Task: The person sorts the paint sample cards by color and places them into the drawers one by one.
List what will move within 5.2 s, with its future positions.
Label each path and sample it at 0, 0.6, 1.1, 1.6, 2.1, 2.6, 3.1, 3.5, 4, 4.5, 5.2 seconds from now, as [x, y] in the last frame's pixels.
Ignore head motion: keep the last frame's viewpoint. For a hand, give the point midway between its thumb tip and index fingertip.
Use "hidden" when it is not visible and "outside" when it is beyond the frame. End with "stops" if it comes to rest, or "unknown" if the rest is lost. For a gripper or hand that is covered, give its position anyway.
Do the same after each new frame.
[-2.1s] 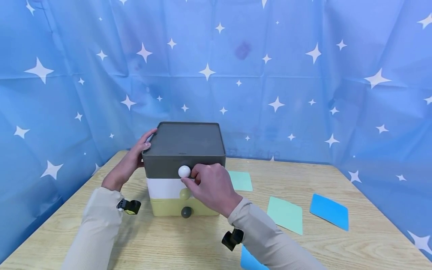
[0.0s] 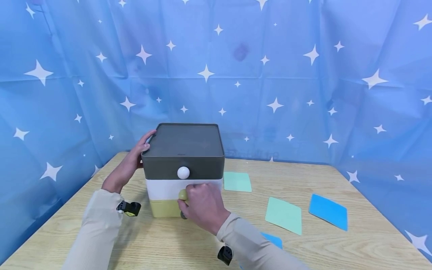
white drawer with green knob: [182, 187] [181, 194] [180, 204] [179, 208] stops
right hand: [192, 203] [191, 211] [188, 224] [187, 231] [186, 237] [185, 239] [208, 256] [246, 232] [274, 209] [282, 218] [283, 220]

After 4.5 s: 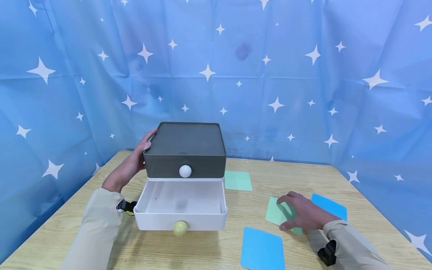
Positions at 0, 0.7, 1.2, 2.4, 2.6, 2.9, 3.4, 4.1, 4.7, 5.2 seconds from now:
light green card: [284, 214] [285, 216] [280, 212] [255, 201] [251, 201] [239, 200] [219, 202] [201, 204] stops
right hand: [283, 217] [284, 219] [279, 215] [254, 208] [250, 208] [240, 207] [220, 210] [203, 210] stops

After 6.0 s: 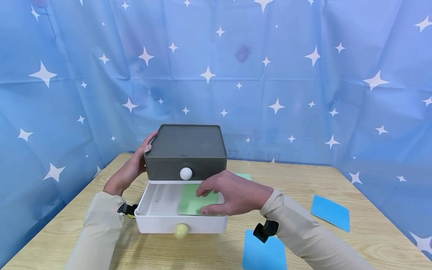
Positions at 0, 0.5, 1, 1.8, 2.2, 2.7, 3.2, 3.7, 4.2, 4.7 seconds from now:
light green card: [242, 178] [242, 178] [242, 178] [237, 182] [236, 180] [239, 184] [244, 187] [244, 189] [252, 187] [237, 203]
right hand: [205, 206] [213, 198] [239, 168] [240, 180] [235, 179] [241, 185] [246, 189] [246, 193] [254, 193] [241, 216]

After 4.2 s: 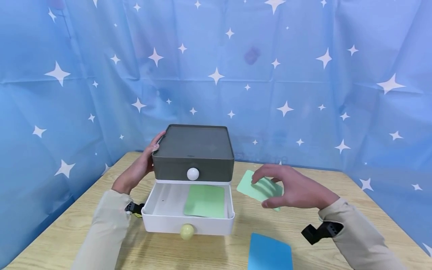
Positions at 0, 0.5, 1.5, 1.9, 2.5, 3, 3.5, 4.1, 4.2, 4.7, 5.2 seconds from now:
light green card: [261, 190] [247, 206] [228, 213] [218, 211] [204, 206] [202, 202] stops
right hand: [261, 196] [249, 219] [232, 225] [222, 224] [208, 218] [209, 211] [208, 212] [196, 242] [196, 239] [192, 233] [196, 221]

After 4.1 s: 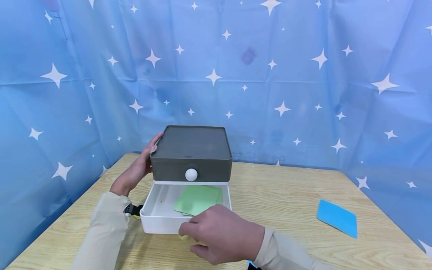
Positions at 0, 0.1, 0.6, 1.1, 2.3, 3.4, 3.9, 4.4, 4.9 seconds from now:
white drawer with green knob: [187, 211] [187, 211] [187, 211] [189, 206] [190, 191] stops
olive drawer with dark knob: hidden hidden hidden hidden [190, 211] [190, 210] [189, 217] [188, 230] [188, 235]
right hand: [195, 242] [195, 239] [191, 234] [195, 222] [200, 198] [200, 218] [198, 227] [197, 246] [194, 261]

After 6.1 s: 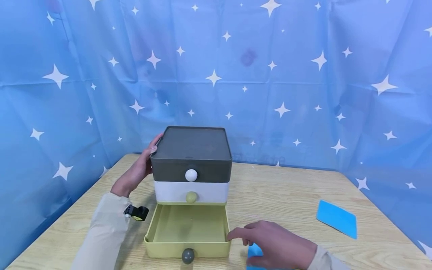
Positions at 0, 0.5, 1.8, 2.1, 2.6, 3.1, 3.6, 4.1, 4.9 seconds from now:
blue card: [264, 256] [268, 256] [263, 250] [259, 244] [241, 236] [221, 231] [210, 229] [207, 227] [204, 220]
right hand: [239, 251] [260, 255] [259, 257] [256, 251] [238, 244] [219, 239] [208, 237] [206, 235] [207, 230]

